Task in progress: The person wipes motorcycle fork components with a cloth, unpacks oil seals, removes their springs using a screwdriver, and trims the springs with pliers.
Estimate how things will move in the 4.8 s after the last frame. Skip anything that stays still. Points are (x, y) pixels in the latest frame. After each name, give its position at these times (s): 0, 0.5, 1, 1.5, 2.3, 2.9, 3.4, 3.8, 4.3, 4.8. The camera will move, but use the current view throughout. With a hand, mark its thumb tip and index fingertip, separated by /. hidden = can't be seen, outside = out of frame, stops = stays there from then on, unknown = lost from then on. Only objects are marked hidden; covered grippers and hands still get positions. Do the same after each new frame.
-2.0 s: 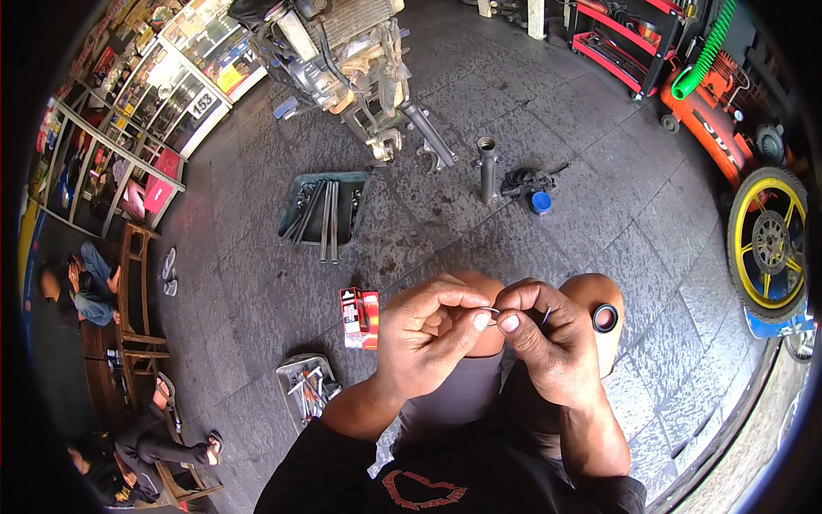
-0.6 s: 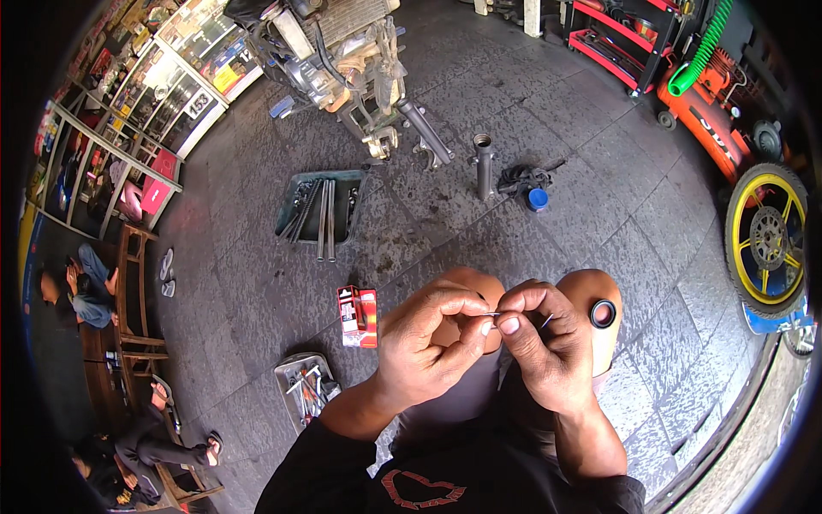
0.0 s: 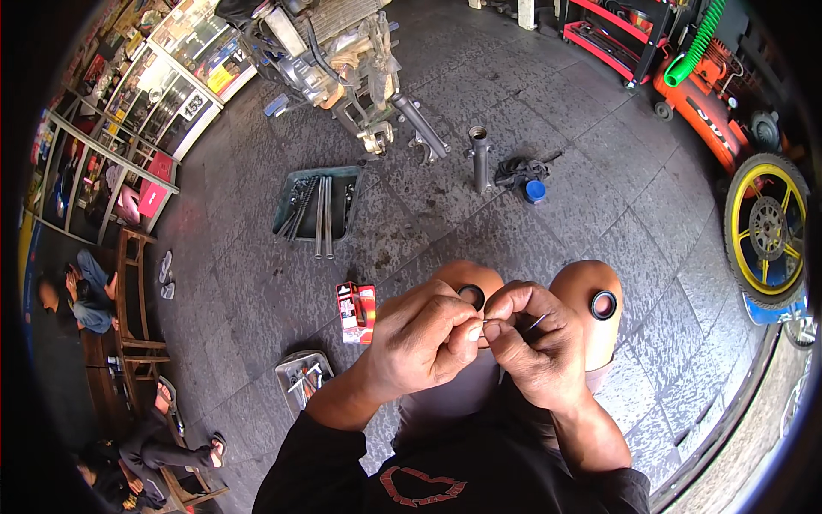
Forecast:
thin metal oil seal spring: (487, 321) (485, 323) (496, 317) (490, 321) (485, 324) (495, 318) (485, 321) (482, 320) (492, 311) (486, 340)
left hand: (482, 314)/(468, 312) (479, 303)/(470, 324) (489, 323)/(479, 311) (481, 312)/(476, 307) (478, 313)/(466, 327) (483, 316)/(480, 302) (479, 313)/(468, 312) (479, 311)/(466, 319) (439, 293)/(444, 288) (474, 342)/(479, 334)
right hand: (487, 323)/(489, 316) (487, 320)/(497, 320) (497, 318)/(518, 317) (494, 325)/(503, 319) (481, 324)/(497, 324) (495, 318)/(516, 317) (489, 325)/(498, 321) (484, 321)/(494, 322) (507, 314)/(517, 305) (493, 342)/(494, 331)

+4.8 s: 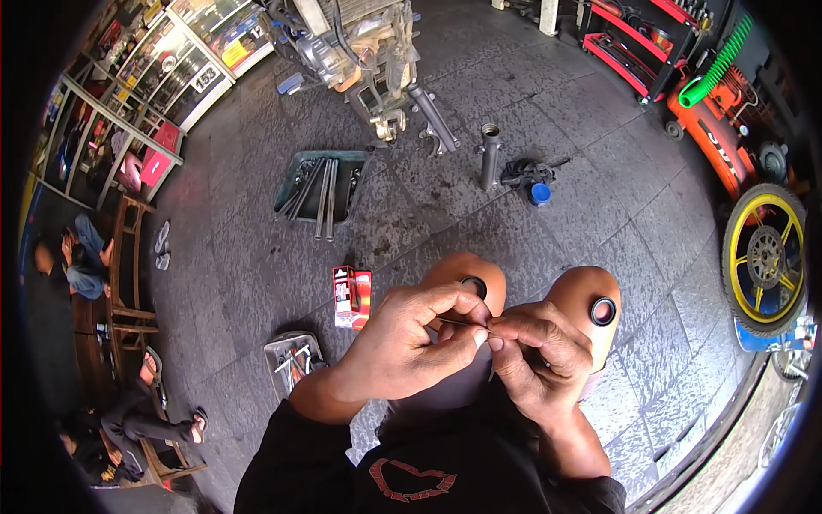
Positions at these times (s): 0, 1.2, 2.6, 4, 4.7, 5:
thin metal oil seal spring: (488, 330) hidden (503, 301) (516, 327) (519, 347) (519, 330)
left hand: (476, 332)/(482, 324) (465, 338)/(467, 338) (484, 307)/(497, 296) (513, 328)/(514, 324) (512, 351)/(510, 353) (502, 359)/(510, 351)
right hand: (495, 333)/(498, 322) (475, 334)/(487, 327) (524, 307)/(498, 266) (522, 331)/(531, 317) (521, 346)/(531, 341) (535, 350)/(557, 343)

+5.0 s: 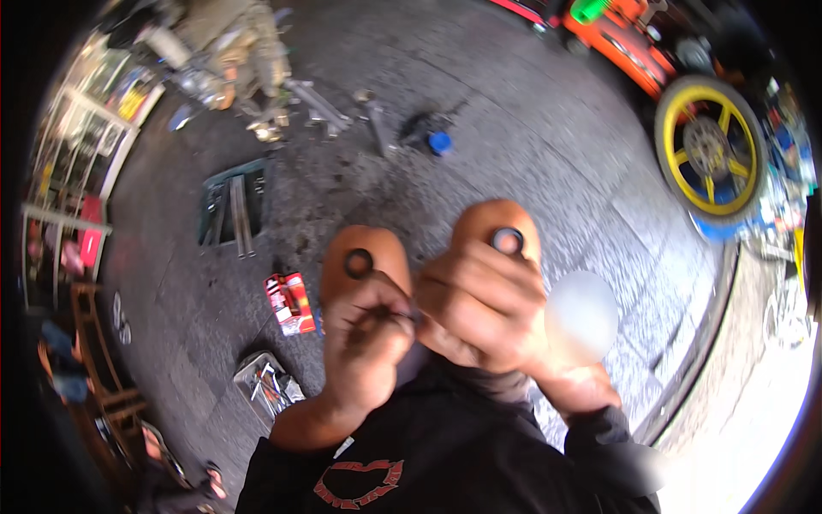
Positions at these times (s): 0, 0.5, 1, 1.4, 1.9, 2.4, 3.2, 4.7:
thin metal oil seal spring: (403, 289) (392, 259) (212, 289) hidden hidden hidden hidden (402, 245)
orange-handled pliers: (267, 389) (267, 389) (267, 389) (267, 389) (277, 397) (268, 393) (231, 333) (429, 283)
left hand: (400, 324)/(403, 314) (381, 263)/(394, 252) (221, 290)/(226, 288) (287, 382)/(293, 381) (285, 390)/(281, 394) (281, 393)/(276, 404) (235, 356)/(236, 365) (382, 256)/(375, 242)
right hand: (422, 307)/(440, 293) (545, 292)/(545, 292) (560, 254)/(557, 248) (601, 168)/(600, 152) (609, 79)/(603, 73) (604, 165)/(598, 162) (573, 181)/(573, 171) (431, 354)/(427, 311)

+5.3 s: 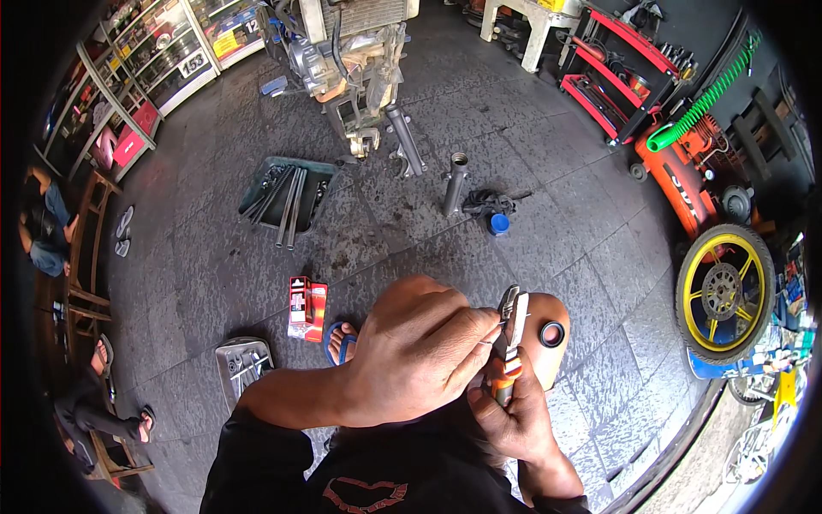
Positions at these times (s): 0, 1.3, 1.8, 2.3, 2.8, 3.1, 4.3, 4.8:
thin metal oil seal spring: (501, 323) (483, 341) (470, 335) (469, 341) (484, 326) (481, 338) (487, 335) (477, 338)
orange-handled pliers: (509, 357) (492, 367) (503, 349) (562, 353) (568, 359) (547, 356) (558, 321) (487, 366)
left hand: (488, 336)/(491, 317) (468, 343)/(474, 332) (462, 336)/(462, 326) (464, 338)/(466, 333) (474, 330)/(477, 324) (469, 336)/(469, 329) (475, 343)/(473, 330) (470, 339)/(468, 327)
right hand: (472, 388)/(485, 364) (450, 383)/(468, 340) (466, 375)/(477, 332) (489, 367)/(543, 304) (487, 362)/(555, 305) (483, 351)/(528, 308) (502, 347)/(538, 290) (448, 390)/(466, 334)

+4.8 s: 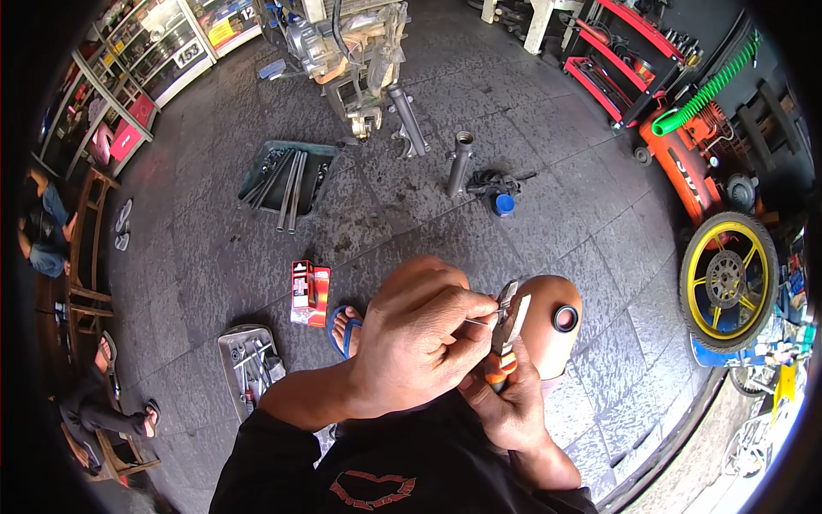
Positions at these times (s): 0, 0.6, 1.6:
thin metal oil seal spring: (492, 320) (493, 324) (473, 339)
right hand: (459, 375)/(477, 316) (464, 372)/(496, 298) (456, 366)/(469, 314)

